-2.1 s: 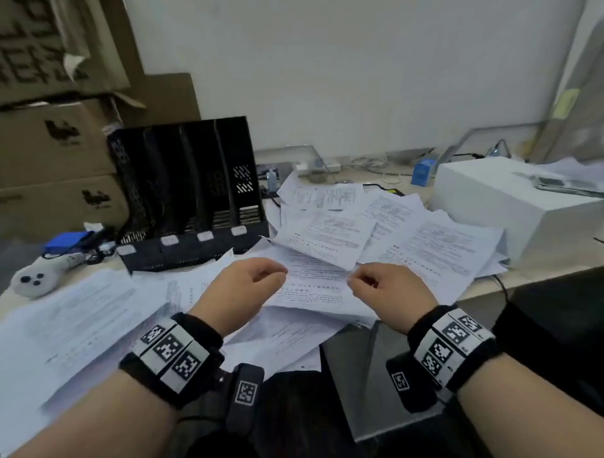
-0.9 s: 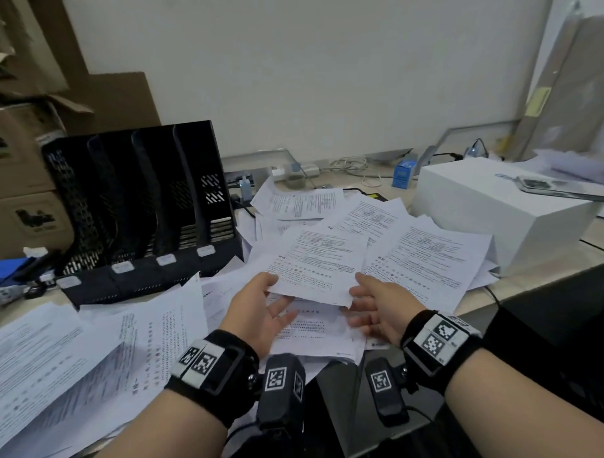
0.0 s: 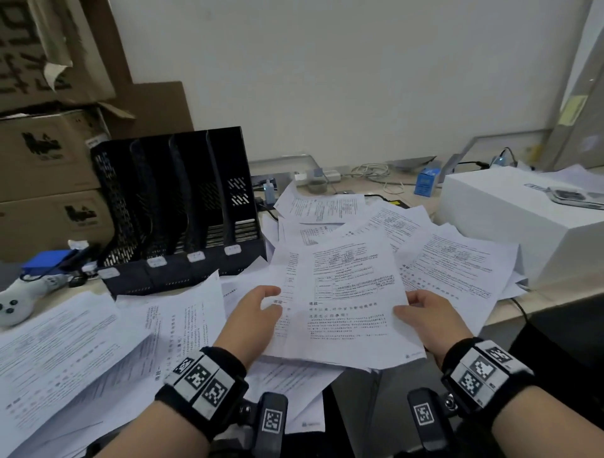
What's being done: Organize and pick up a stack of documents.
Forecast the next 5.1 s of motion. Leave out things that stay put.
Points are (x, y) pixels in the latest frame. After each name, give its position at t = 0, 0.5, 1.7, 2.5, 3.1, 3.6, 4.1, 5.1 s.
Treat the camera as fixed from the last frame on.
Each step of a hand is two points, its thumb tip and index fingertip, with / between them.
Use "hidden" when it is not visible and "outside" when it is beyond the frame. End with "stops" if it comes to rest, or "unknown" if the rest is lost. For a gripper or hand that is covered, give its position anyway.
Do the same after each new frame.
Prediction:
stack of printed documents: (340, 300) (326, 298) (309, 279) (334, 272) (318, 286) (308, 303) (306, 293) (306, 295)
printed paper sheet: (458, 272) (458, 272) (458, 272) (458, 272) (452, 264) (354, 249) (309, 291) (308, 293)
printed paper sheet: (392, 227) (392, 227) (392, 227) (392, 227) (392, 227) (392, 227) (392, 227) (391, 239)
left hand: (276, 302)/(282, 286) (271, 304)/(262, 291) (258, 302)/(264, 294) (264, 286)/(279, 288) (279, 304)/(292, 299) (268, 289)/(274, 299) (275, 317)/(281, 306) (267, 324)/(274, 315)
right hand: (391, 310)/(393, 309) (375, 313)/(377, 312) (360, 293)/(357, 293) (387, 283)/(376, 280) (417, 302)/(416, 301) (365, 313)/(345, 306) (347, 293)/(342, 292) (441, 260)/(431, 260)

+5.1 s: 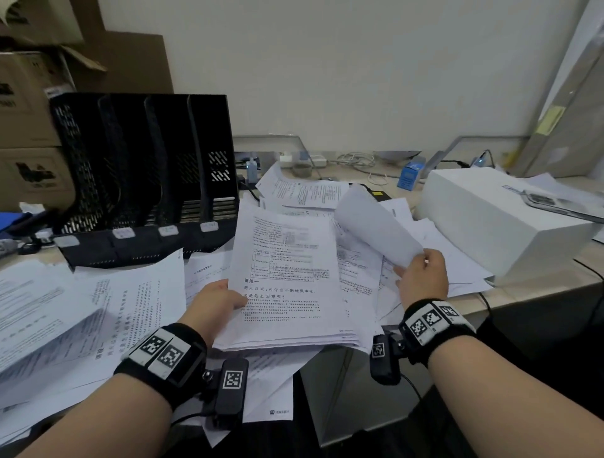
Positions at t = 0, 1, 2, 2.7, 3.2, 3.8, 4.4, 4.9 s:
stack of printed documents: (285, 279) (296, 280) (290, 278) (293, 266) (295, 265) (302, 287) (304, 283) (305, 277)
printed paper sheet: (377, 227) (309, 288) (305, 288) hidden hidden hidden hidden hidden
printed paper sheet: (409, 254) (409, 254) (402, 255) (305, 264) (304, 261) hidden hidden hidden
printed paper sheet: hidden hidden hidden (427, 237) (407, 209) (324, 281) (324, 277) (323, 272)
left hand: (242, 305)/(250, 296) (256, 301)/(257, 293) (246, 294)/(249, 291) (237, 299)/(247, 293) (231, 304)/(247, 290) (251, 303)/(253, 284) (243, 307)/(254, 291) (236, 310)/(246, 301)
right hand: (421, 252)/(411, 251) (366, 300)/(375, 277) (424, 283)/(417, 280) (440, 286)/(452, 274) (418, 267)/(425, 261) (378, 286)/(380, 281) (299, 349)/(299, 304) (315, 315)/(306, 321)

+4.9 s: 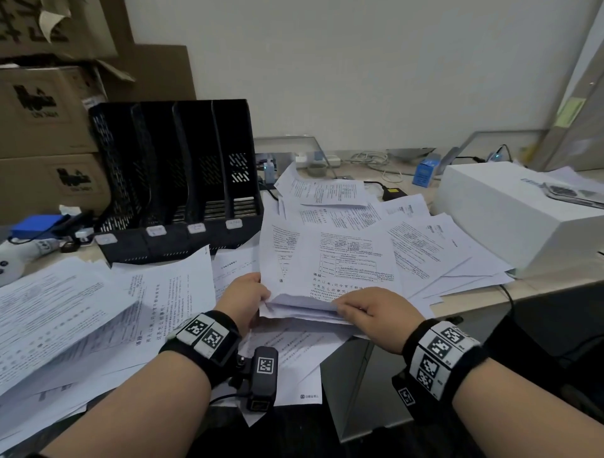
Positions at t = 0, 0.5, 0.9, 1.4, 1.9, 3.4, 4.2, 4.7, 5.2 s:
stack of printed documents: (327, 269) (319, 274) (321, 281) (316, 258) (311, 257) (291, 268) (281, 262) (285, 259) (285, 257)
printed paper sheet: (344, 264) (330, 260) (329, 281) hidden hidden hidden hidden hidden hidden
left hand: (263, 301)/(270, 294) (264, 304)/(276, 292) (282, 273)/(283, 281) (283, 287)/(285, 276) (273, 281)/(275, 265) (272, 276)/(269, 278) (246, 294)/(255, 282) (252, 293)/(257, 280) (251, 293)/(256, 279)
right hand: (339, 305)/(329, 311) (362, 274)/(353, 279) (340, 328)/(318, 330) (347, 283)/(356, 252) (359, 261)/(350, 258) (354, 318)/(331, 326) (363, 250)/(355, 252) (346, 244)/(346, 240) (335, 240)/(344, 245)

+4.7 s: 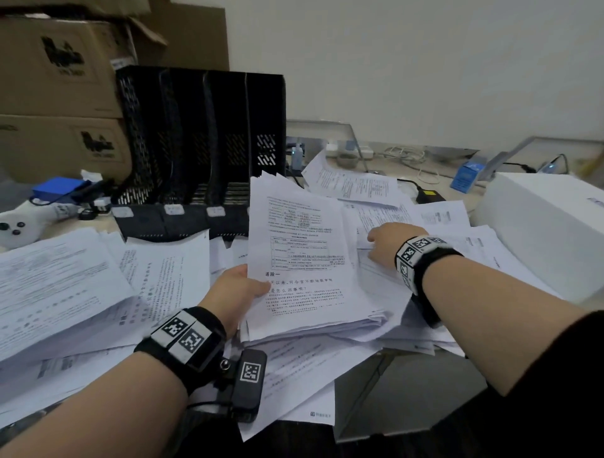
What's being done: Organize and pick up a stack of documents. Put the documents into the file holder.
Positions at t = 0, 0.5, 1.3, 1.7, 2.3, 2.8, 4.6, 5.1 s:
stack of printed documents: (307, 257) (306, 255) (307, 260) (307, 269) (310, 264) (320, 264) (419, 252) (460, 240)
printed paper sheet: (377, 217) (376, 217) (422, 181) (329, 269) (326, 268) (330, 267) hidden hidden
left hand: (267, 290)/(273, 275) (266, 289)/(273, 274) (262, 276)/(271, 278) (259, 238)/(267, 259) (273, 301)/(281, 280) (274, 257)/(275, 269) (327, 379)/(329, 321) (312, 364)/(300, 314)
right hand: (374, 248)/(373, 243) (362, 241)/(370, 248) (421, 212)/(415, 206) (382, 276)/(366, 283) (379, 264)/(380, 275) (390, 267)/(374, 266) (448, 305)/(444, 301) (470, 295)/(477, 295)

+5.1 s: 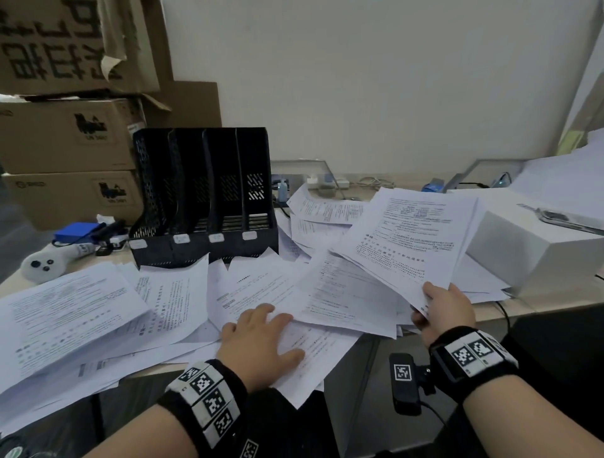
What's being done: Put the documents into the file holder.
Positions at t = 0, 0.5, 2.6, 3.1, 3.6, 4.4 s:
stack of printed documents: (411, 241) (303, 235) (264, 253) (262, 256) (263, 272) (259, 274)
printed paper sheet: (170, 300) (170, 300) (265, 295) (268, 286) (275, 271) hidden
left hand: (302, 349)/(292, 313) (250, 335)/(253, 336) (246, 338)/(253, 347) (243, 338)/(255, 345) (206, 317)/(227, 315) (151, 334)/(153, 282)
right hand: (424, 284)/(428, 282) (331, 281)/(328, 273) (315, 304)/(307, 300) (311, 305)/(307, 302) (318, 298)/(310, 290) (304, 305)/(296, 299)

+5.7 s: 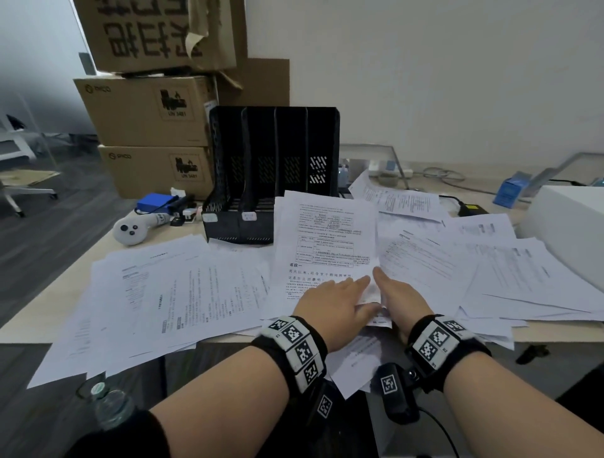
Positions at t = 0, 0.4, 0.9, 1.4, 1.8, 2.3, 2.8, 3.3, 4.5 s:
stack of printed documents: (326, 255) (327, 256) (335, 246) (402, 212) (437, 215) (410, 231) (399, 175) (381, 211) (411, 277)
printed paper sheet: (425, 264) (425, 264) (425, 264) (338, 298) (315, 290) (340, 316) stops
left hand: (377, 303)/(366, 279) (298, 298)/(300, 272) (234, 316)/(228, 290) (332, 348)/(331, 314) (311, 313)/(293, 319) (356, 240)/(362, 241) (364, 215)/(369, 196) (358, 218)/(359, 204) (371, 261)/(372, 251)
right hand: (373, 267)/(364, 280) (370, 292)/(362, 285) (374, 287)/(366, 280) (419, 261)/(414, 255) (451, 267)/(443, 258) (458, 285)/(447, 272) (445, 241)/(439, 228) (425, 267)/(417, 255) (460, 179)/(453, 184)

